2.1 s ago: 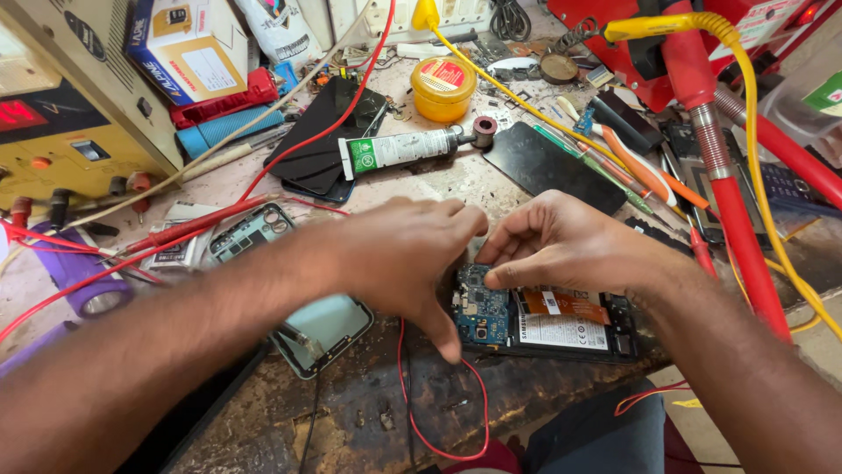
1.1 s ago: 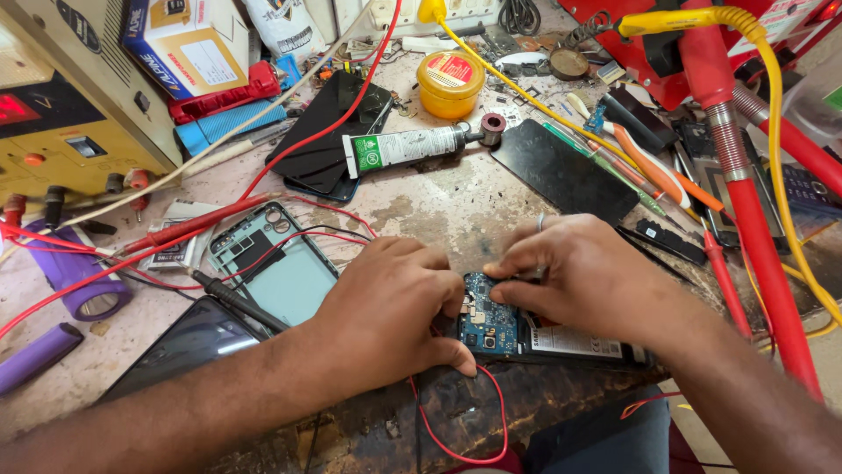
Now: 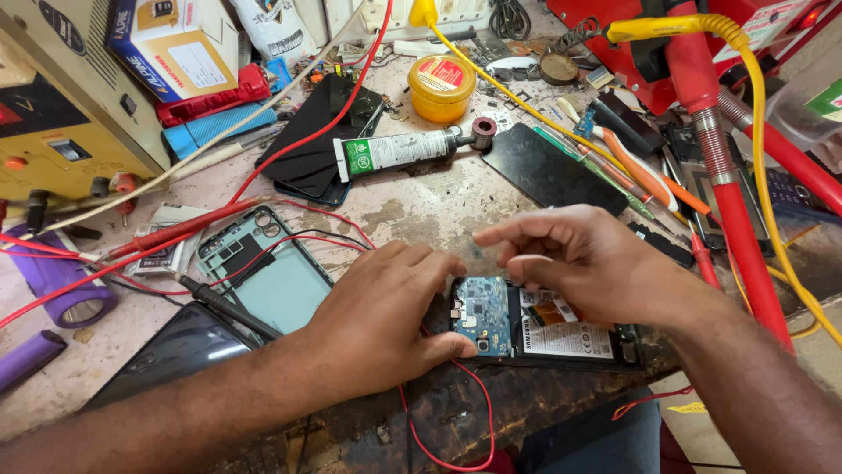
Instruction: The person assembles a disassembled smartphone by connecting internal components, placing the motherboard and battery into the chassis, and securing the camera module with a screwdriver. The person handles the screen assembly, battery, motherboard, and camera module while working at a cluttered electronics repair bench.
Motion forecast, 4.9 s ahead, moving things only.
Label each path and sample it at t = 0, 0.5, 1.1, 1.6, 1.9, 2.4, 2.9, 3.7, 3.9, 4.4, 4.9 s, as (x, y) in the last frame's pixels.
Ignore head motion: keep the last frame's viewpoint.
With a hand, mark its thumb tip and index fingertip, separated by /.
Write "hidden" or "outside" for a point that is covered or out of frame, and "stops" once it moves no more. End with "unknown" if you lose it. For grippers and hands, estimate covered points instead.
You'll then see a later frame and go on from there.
open phone chassis with blue motherboard and battery: (542, 323) (537, 336) (535, 337) (544, 337) (542, 335) (546, 335) (552, 333) (550, 337) stops
left hand: (468, 358)/(456, 279) (467, 357)/(464, 273) (474, 383)/(452, 281) (477, 372)/(455, 322) (474, 376)/(458, 339) (475, 372)/(503, 314) (474, 375)/(495, 309) (480, 374)/(492, 306) (479, 377)/(494, 323) (482, 380)/(487, 327) (486, 384)/(480, 319)
right hand: (511, 270)/(482, 245) (486, 327)/(480, 270) (495, 334)/(491, 279) (502, 327)/(499, 276) (501, 327)/(500, 280) (520, 315)/(503, 276) (539, 302)/(529, 283) (531, 305)/(530, 294) (527, 299)/(526, 287) (535, 279)/(529, 255) (517, 333)/(518, 305)

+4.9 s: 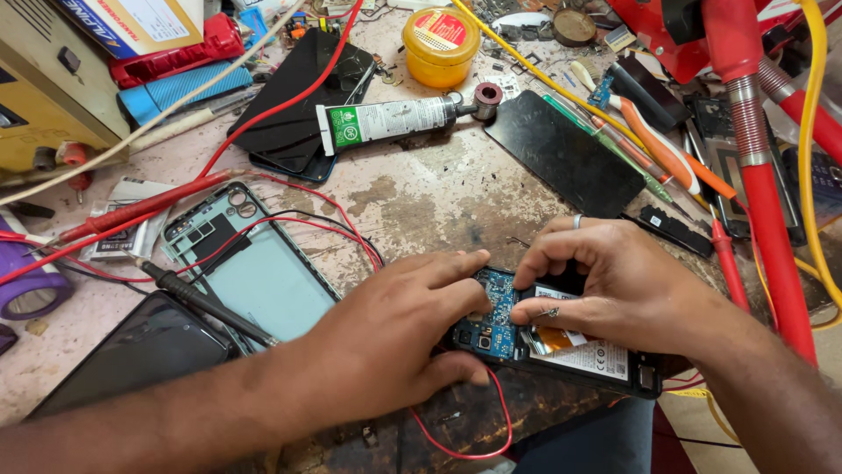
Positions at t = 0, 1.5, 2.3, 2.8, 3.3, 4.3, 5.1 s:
open phone chassis with blue motherboard and battery: (553, 334) (522, 290) (545, 313) (544, 306) (531, 305) (525, 308) (516, 308)
left hand: (485, 383)/(479, 312) (466, 315)/(481, 298) (495, 387)/(486, 286) (491, 372)/(488, 282) (460, 337)/(478, 282) (467, 328)/(471, 285) (473, 331)/(495, 279)
right hand: (518, 325)/(519, 293) (498, 376)/(491, 343) (515, 251)/(507, 238) (610, 197)/(595, 183) (778, 210)/(782, 189) (623, 362)/(626, 335) (595, 336)/(609, 308)

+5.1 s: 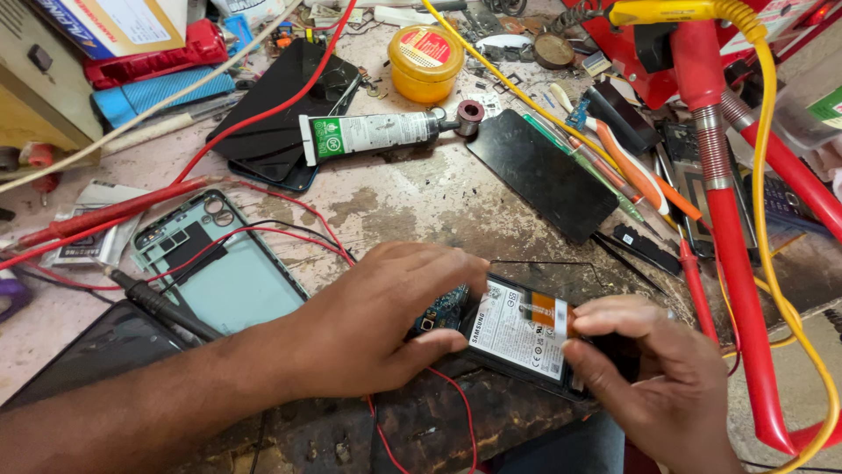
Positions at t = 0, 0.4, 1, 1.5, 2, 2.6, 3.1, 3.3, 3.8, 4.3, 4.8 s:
open phone chassis with blue motherboard and battery: (497, 321) (499, 315) (483, 323) (487, 324) (490, 326) (491, 326) (488, 327) (490, 329) (479, 334) (489, 328) (500, 322)
left hand: (456, 344)/(478, 293) (455, 349)/(467, 321) (449, 352)/(438, 278) (446, 353)/(442, 296) (445, 353)/(440, 300) (446, 354)/(444, 300) (444, 353)/(442, 300) (444, 353)/(441, 300) (447, 351)/(442, 299) (450, 350)/(462, 290) (443, 346)/(457, 299)
right hand: (573, 350)/(587, 323) (519, 346)/(515, 311) (493, 319)/(480, 290) (497, 317)/(472, 283) (497, 314)/(475, 284) (511, 312)/(470, 285) (494, 324)/(470, 292) (496, 322)/(467, 293) (504, 336)/(471, 305) (509, 311)/(470, 284) (617, 343)/(602, 315)

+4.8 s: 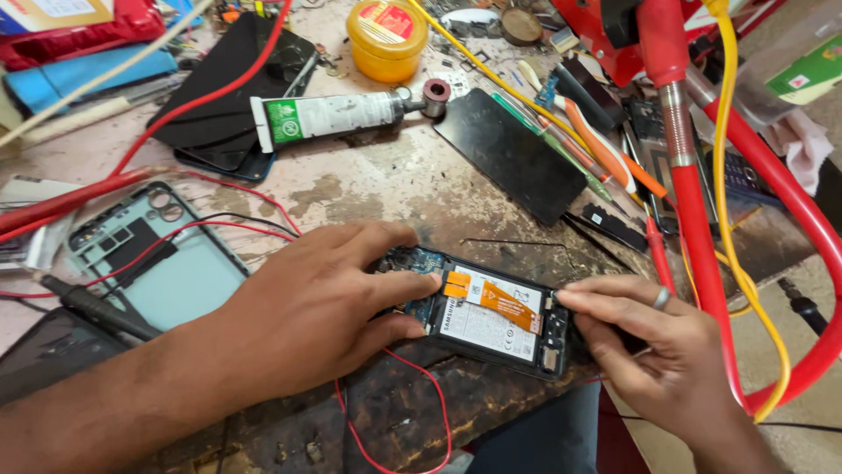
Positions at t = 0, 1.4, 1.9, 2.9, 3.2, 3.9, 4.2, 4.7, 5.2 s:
open phone chassis with blue motherboard and battery: (471, 308) (438, 261) (451, 62) (476, 309) (468, 292) (471, 297) (473, 298) (476, 292) (474, 257)
flat black screen panel: (509, 155) (509, 155) (509, 155) (565, 52) (539, 99) stops
left hand: (414, 336)/(427, 288) (393, 309)/(365, 220) (313, 139)/(270, 115) (423, 353)/(403, 267) (418, 334)/(398, 250) (400, 343)/(408, 221) (425, 330)/(412, 222) (423, 299)/(425, 238) (438, 226)/(441, 207)
right hand: (585, 321)/(570, 295) (654, 232)/(657, 210) (525, 253)/(531, 238) (633, 81)/(645, 58) (565, 228)/(556, 204) (549, 228)/(543, 209) (562, 213)/(546, 205) (594, 215)/(592, 207) (573, 184)/(583, 146)

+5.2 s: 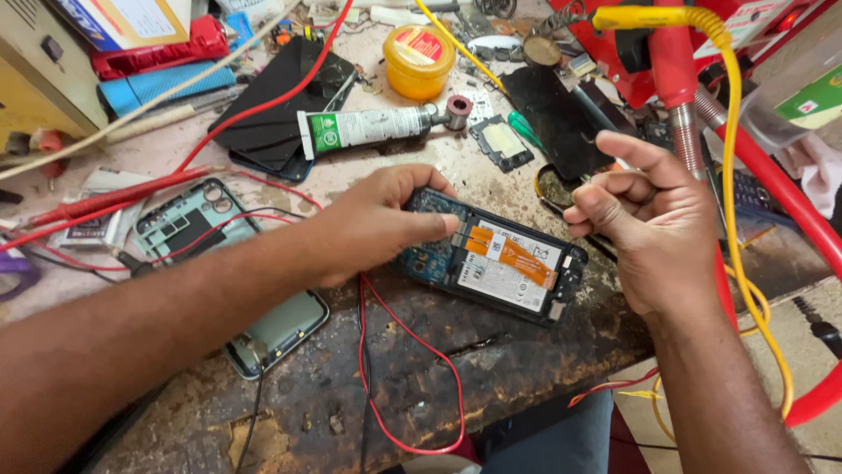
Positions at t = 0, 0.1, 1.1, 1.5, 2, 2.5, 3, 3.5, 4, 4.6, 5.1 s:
open phone chassis with blue motherboard and battery: (489, 257) (491, 252) (480, 248) (477, 250) (478, 245) (479, 248) (479, 249) (477, 248) (474, 246) (468, 288) (428, 318)
left hand: (458, 227)/(461, 210) (456, 225)/(464, 206) (445, 215)/(467, 198) (446, 215)/(465, 200) (446, 208)/(458, 186) (447, 208)/(454, 179) (448, 206)/(453, 176) (450, 207)/(459, 184) (465, 198)/(454, 198) (471, 242)/(474, 252) (495, 244)/(444, 281)
right hand: (586, 194)/(596, 158) (577, 188)/(580, 158) (502, 214)/(510, 207) (498, 217)/(506, 213) (497, 217)/(505, 214) (500, 219)/(509, 217) (500, 222)/(507, 217) (503, 219)/(515, 217) (538, 245)/(547, 195) (561, 279)/(577, 207) (529, 300)/(534, 224)

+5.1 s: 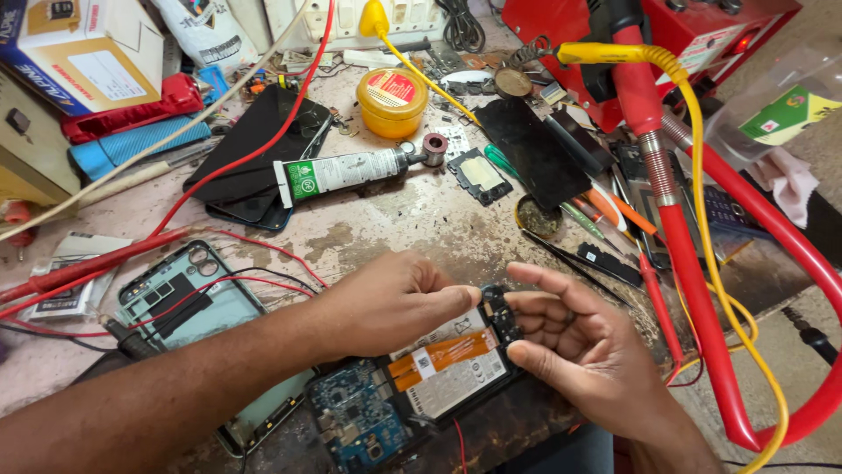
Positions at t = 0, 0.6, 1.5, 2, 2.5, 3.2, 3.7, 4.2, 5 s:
open phone chassis with blue motherboard and battery: (416, 377) (510, 294) (493, 301) (506, 301) (506, 302) (482, 286) (486, 300) (489, 328) (483, 332)
small black cover plate with pale patch: (479, 176) (479, 176) (479, 176) (479, 176) (479, 176) (479, 176) (479, 176) (474, 175) (438, 224)
left hand: (477, 296)/(430, 336) (446, 275)/(446, 212) (443, 298)/(467, 231) (450, 305)/(476, 233) (461, 318)/(479, 240) (466, 286)/(459, 249) (465, 292)/(438, 264) (438, 373)/(426, 260) (418, 228)/(426, 201)
right hand: (517, 349)/(515, 269) (596, 340)/(615, 278) (487, 277)/(498, 236) (504, 273)/(494, 244) (505, 274)/(490, 248) (502, 262)/(489, 225) (482, 255)/(470, 246) (481, 203)/(499, 179) (467, 243)/(477, 207)

